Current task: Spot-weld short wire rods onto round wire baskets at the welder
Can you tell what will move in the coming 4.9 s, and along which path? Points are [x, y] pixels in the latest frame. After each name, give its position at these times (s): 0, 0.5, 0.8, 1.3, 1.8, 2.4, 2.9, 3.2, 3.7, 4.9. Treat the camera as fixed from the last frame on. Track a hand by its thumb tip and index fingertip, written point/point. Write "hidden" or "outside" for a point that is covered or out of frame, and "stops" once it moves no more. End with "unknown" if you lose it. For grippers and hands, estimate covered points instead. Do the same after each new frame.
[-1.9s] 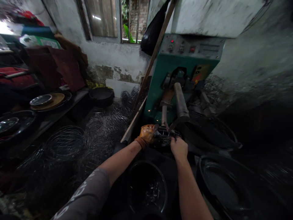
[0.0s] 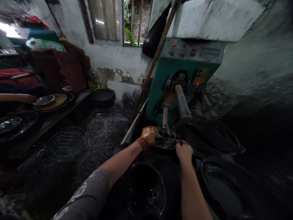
left hand: [160, 141]/[160, 129] [153, 142]/[151, 130] [157, 142]/[157, 130] [159, 143]/[158, 130] [162, 142]/[161, 128] [151, 144]/[147, 127] [158, 143]/[157, 130] [160, 142]/[158, 131] [164, 142]/[161, 132] [138, 143]/[137, 143]
right hand: [178, 140]/[177, 143] [165, 138]/[165, 139] [172, 139]/[173, 141] [174, 140]/[174, 143] [177, 141]/[177, 144] [163, 137]/[164, 138] [173, 140]/[173, 142] [175, 140]/[175, 143] [179, 141]/[180, 143] unknown

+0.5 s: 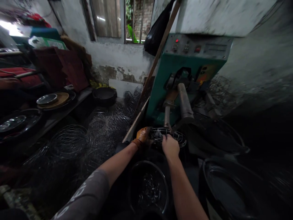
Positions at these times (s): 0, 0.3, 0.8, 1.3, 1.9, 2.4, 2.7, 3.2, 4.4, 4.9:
left hand: [154, 141]/[153, 128] [159, 141]/[159, 129] [161, 142]/[160, 129] [163, 141]/[163, 127] [152, 143]/[148, 126] [159, 142]/[158, 129] [162, 141]/[160, 129] [166, 141]/[163, 131] [139, 141]/[138, 141] [143, 145]/[139, 134]
right hand: [167, 137]/[167, 138] [175, 138]/[175, 140] [176, 139]/[176, 142] [179, 141]/[179, 144] [165, 136]/[165, 137] [175, 139]/[175, 141] [178, 140]/[177, 142] [182, 141]/[182, 142] unknown

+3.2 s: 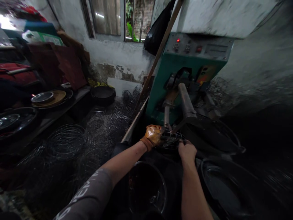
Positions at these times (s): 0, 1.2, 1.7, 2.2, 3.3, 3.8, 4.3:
round wire basket: [170, 139] hidden [167, 139] [165, 136] [169, 137] [170, 137] [167, 139]
left hand: [165, 141]/[162, 131] [138, 141]/[137, 142] [142, 145]/[138, 134] [153, 140]/[151, 130] [160, 140]/[158, 128] [164, 141]/[161, 129] [142, 144]/[138, 136]

